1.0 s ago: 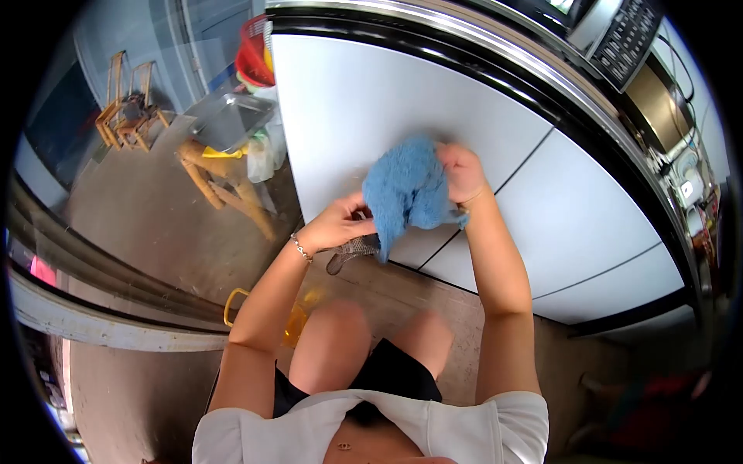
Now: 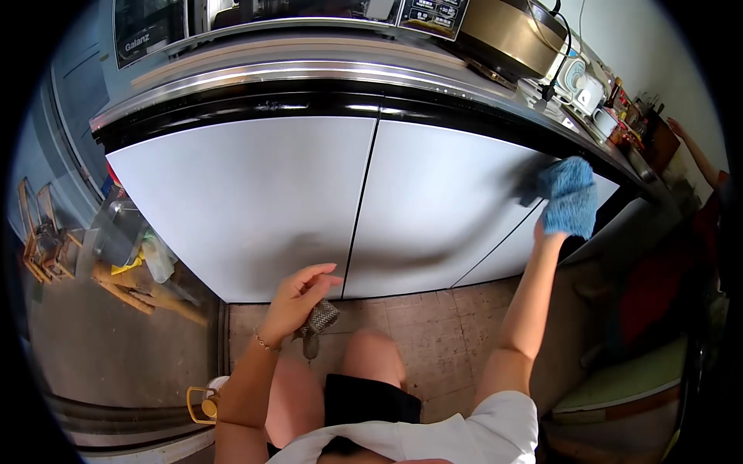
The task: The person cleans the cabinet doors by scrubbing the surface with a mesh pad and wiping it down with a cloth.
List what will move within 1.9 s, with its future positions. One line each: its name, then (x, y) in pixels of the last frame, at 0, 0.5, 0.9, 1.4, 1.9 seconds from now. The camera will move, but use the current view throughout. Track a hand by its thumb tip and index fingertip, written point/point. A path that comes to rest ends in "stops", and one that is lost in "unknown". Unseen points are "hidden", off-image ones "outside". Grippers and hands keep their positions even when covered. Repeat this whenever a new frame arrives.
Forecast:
blue cloth: (569, 197) (392, 108) (161, 125) (134, 157) (354, 155)
gray mesh scrubbing pad: (318, 320) (281, 303) (224, 312) (222, 322) (235, 302)
left hand: (327, 283)/(334, 268) (278, 262)/(288, 257) (209, 273)/(220, 267) (204, 281)/(214, 277) (221, 265)/(229, 259)
right hand: (576, 186)/(573, 166) (375, 118)/(403, 80) (139, 142)/(126, 123) (135, 188)/(123, 183) (327, 172)/(329, 130)

